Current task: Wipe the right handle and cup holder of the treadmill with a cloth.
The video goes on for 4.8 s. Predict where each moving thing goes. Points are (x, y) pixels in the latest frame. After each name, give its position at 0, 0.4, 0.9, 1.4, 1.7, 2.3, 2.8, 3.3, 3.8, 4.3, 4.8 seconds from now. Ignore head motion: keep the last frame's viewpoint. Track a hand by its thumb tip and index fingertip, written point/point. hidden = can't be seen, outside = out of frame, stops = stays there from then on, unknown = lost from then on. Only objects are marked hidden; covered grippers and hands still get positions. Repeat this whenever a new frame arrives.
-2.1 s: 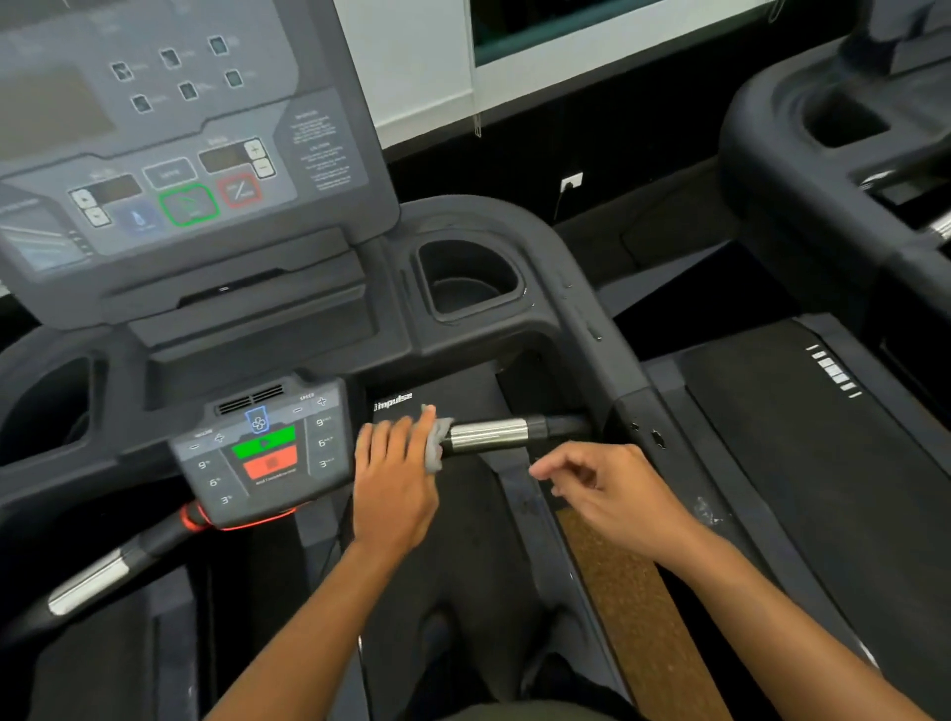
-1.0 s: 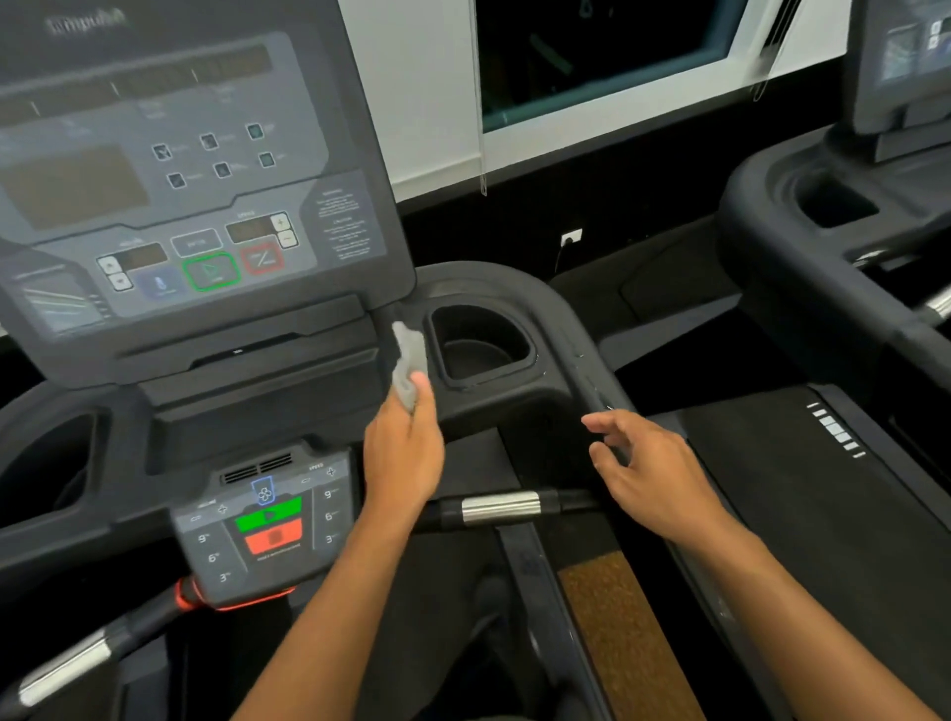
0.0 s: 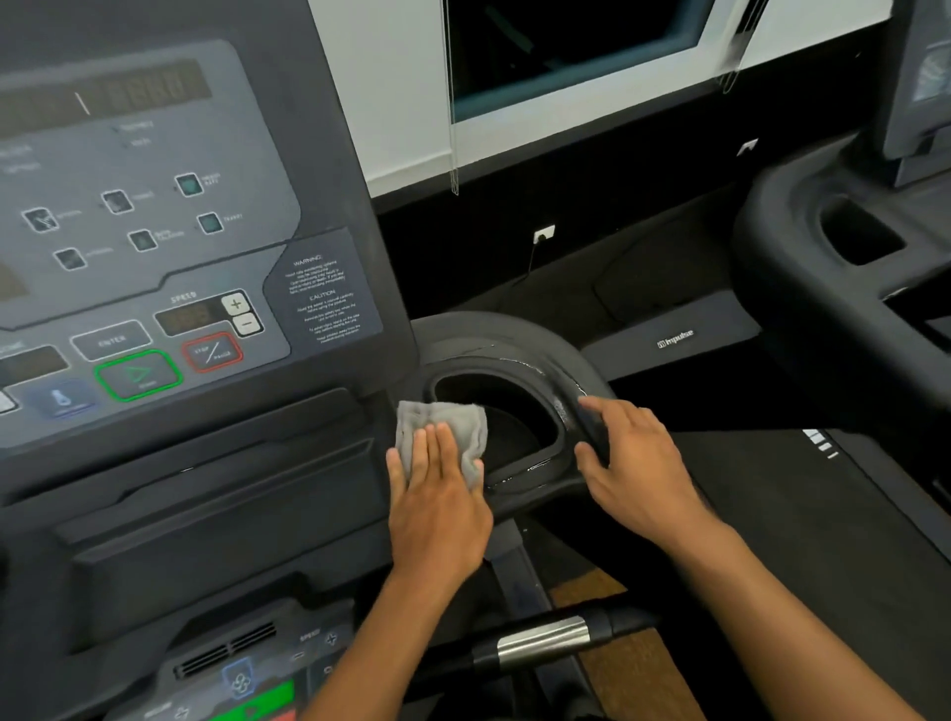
grey cleaning cloth: (441, 433) (444, 356) (452, 343) (444, 364) (478, 359) (566, 370) (573, 381) (582, 400) (482, 501) (456, 470) (566, 476)
left hand: (469, 459)/(435, 418) (462, 367)/(438, 335) (470, 373)/(441, 330) (458, 394)/(423, 359) (506, 373)/(482, 336) (601, 395)/(581, 351) (600, 421)/(583, 378) (613, 443)/(591, 387) (489, 543)/(492, 492) (480, 515)/(450, 469) (586, 527)/(576, 459)
right hand: (582, 452)/(587, 407) (621, 458)/(643, 405) (608, 470)/(647, 412) (598, 466)/(637, 404) (599, 467)/(635, 405) (598, 471)/(633, 407) (604, 475)/(638, 411) (660, 477)/(689, 407) (597, 496)/(607, 436) (654, 517)/(664, 456) (643, 539)/(649, 473)

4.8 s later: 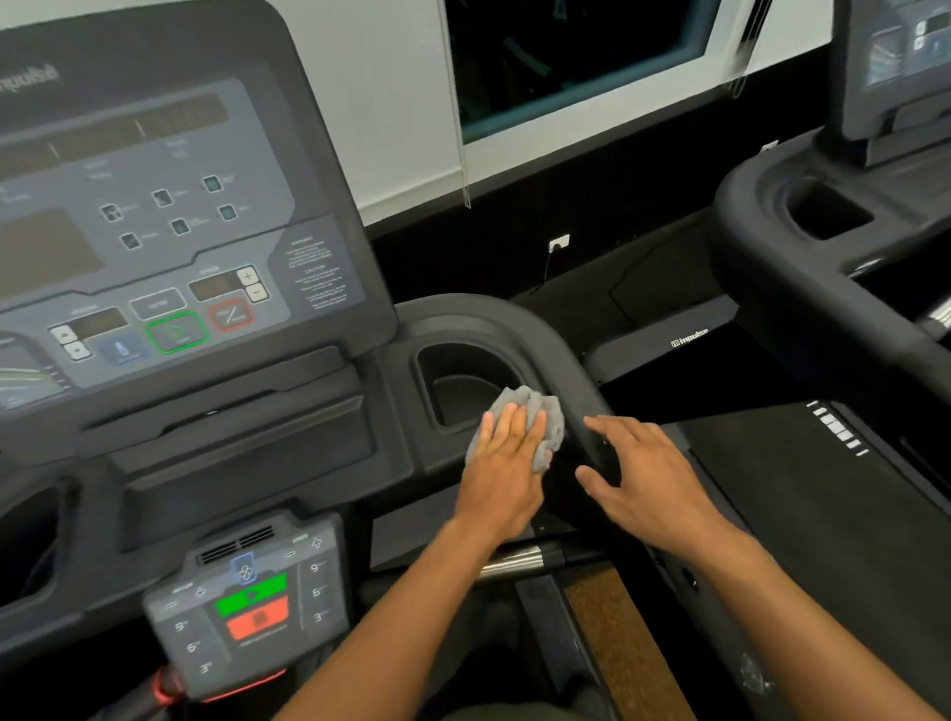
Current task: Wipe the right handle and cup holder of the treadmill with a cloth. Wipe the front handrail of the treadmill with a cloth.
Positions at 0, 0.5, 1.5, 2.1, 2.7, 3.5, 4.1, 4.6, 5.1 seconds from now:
grey cleaning cloth: (522, 422) (508, 486) (621, 392) (570, 386) (628, 488) (713, 613) (693, 567) outside outside
left hand: (535, 462)/(534, 411) (509, 465)/(534, 479) (541, 349)/(553, 345) (543, 329)/(548, 313) (586, 359)/(585, 371) (682, 426)/(668, 454) (689, 462)/(679, 483) (712, 514)/(678, 518) (746, 592)/(737, 574)
right hand: (579, 466)/(589, 414) (526, 471)/(554, 399) (642, 361)/(627, 374) (536, 376)/(573, 345) (561, 463)/(628, 438) (662, 578)/(718, 551) (650, 521)/(698, 511) outside (734, 678)/(778, 648)

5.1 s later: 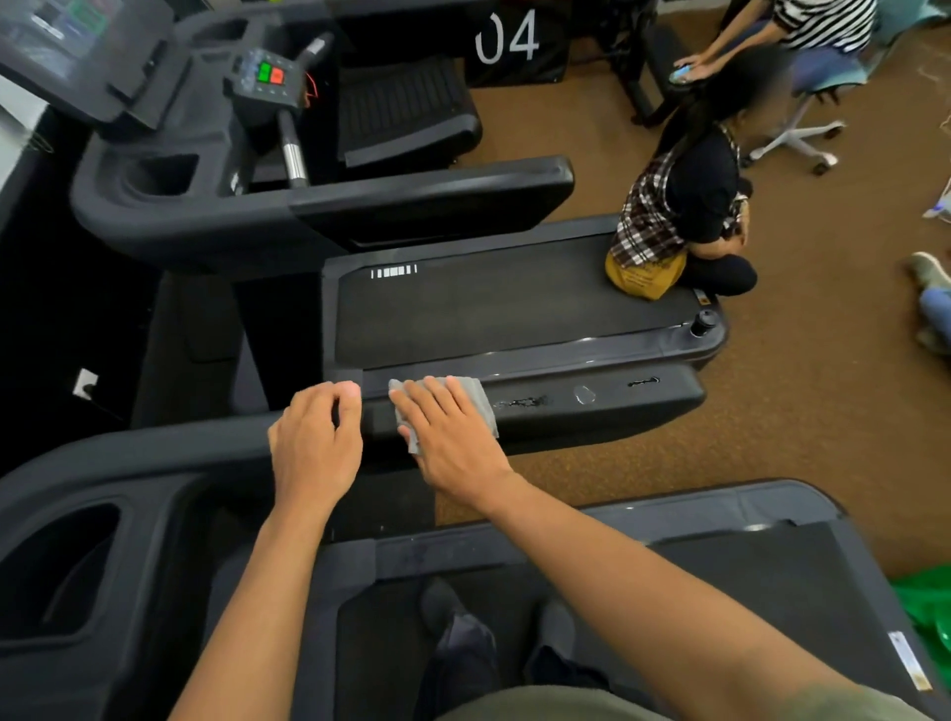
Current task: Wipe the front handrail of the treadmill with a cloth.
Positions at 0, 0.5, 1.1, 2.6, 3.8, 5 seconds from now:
grey cleaning cloth: (444, 409) (631, 383) (520, 395) (517, 388) (305, 450) (603, 375)
left hand: (348, 390)/(350, 389) (435, 402)/(421, 383) (381, 370)/(376, 366) (330, 372)/(339, 364) (265, 429)/(314, 369) (656, 372)/(654, 361)
right hand: (408, 426)/(405, 388) (607, 390)/(597, 366) (482, 394)/(479, 380) (470, 384)/(474, 386) (289, 359)/(290, 411) (680, 333)/(675, 343)

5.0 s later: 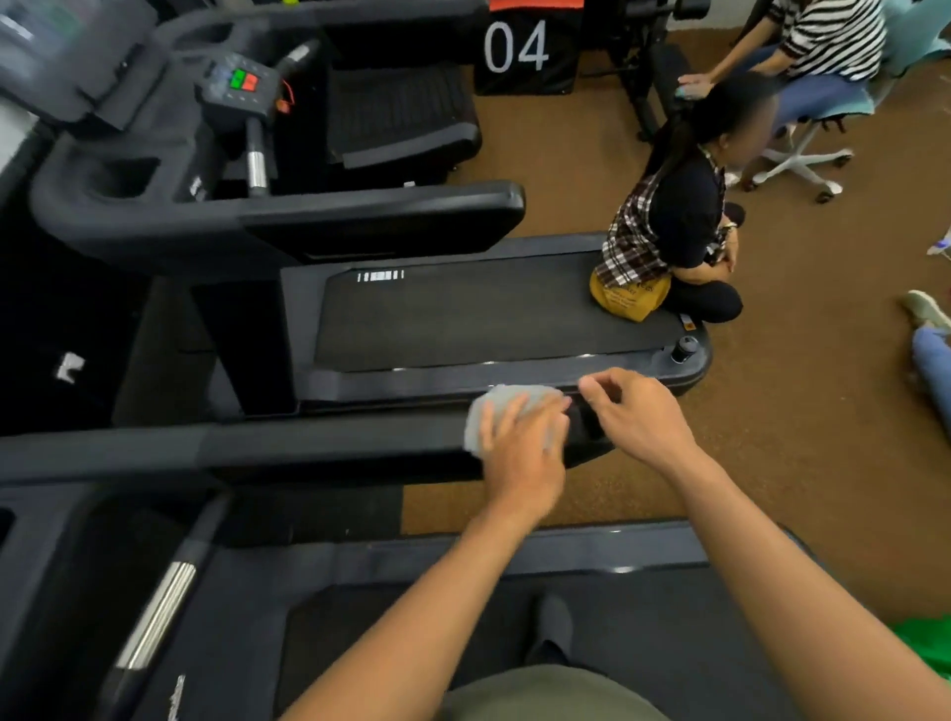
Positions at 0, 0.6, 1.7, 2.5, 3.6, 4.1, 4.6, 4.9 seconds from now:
grey cleaning cloth: (508, 415) (312, 444) (267, 499) (524, 471) (57, 470) (322, 438) (285, 689) outside
left hand: (557, 418)/(564, 403) (348, 485)/(338, 441) (222, 464)/(254, 462) (563, 469)/(574, 463) (84, 468)/(92, 484) (371, 422)/(352, 400) (266, 662)/(256, 640) outside
right hand: (586, 379)/(586, 386) (482, 428)/(488, 405) (484, 387)/(489, 389) (437, 389)/(450, 398) (241, 432)/(240, 404) (266, 406)/(263, 398) (207, 709)/(212, 706) outside

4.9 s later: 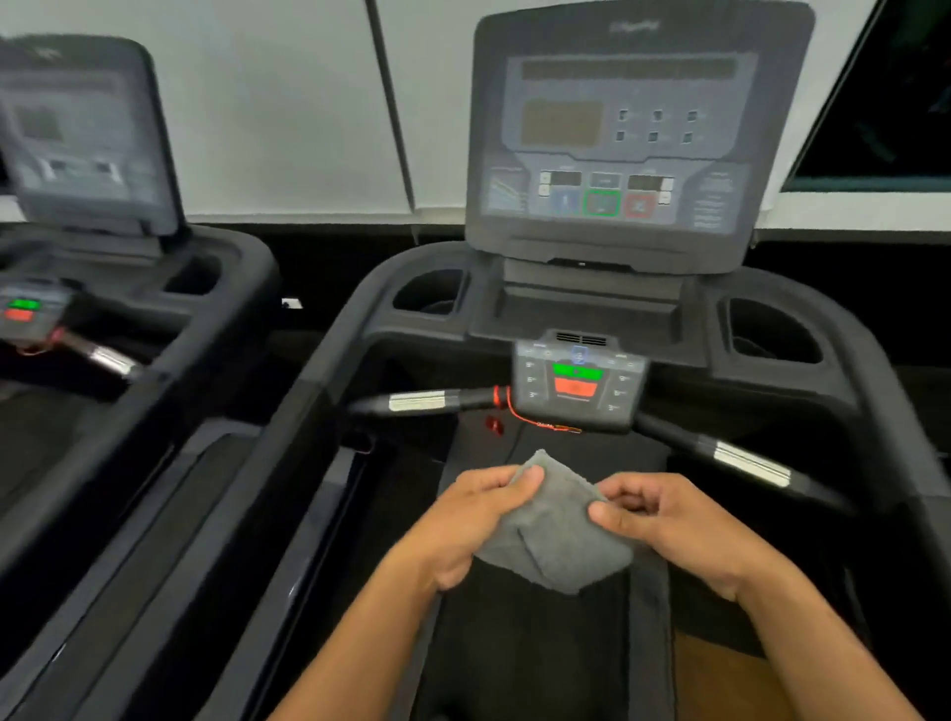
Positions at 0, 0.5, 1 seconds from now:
grey cleaning cloth: (553, 528) (174, 642) (102, 707)
left hand: (543, 473)/(559, 495) (147, 585)/(157, 582) (77, 649)/(86, 658)
right hand: (592, 512)/(581, 510) (206, 613)/(225, 602) (130, 673)/(155, 656)

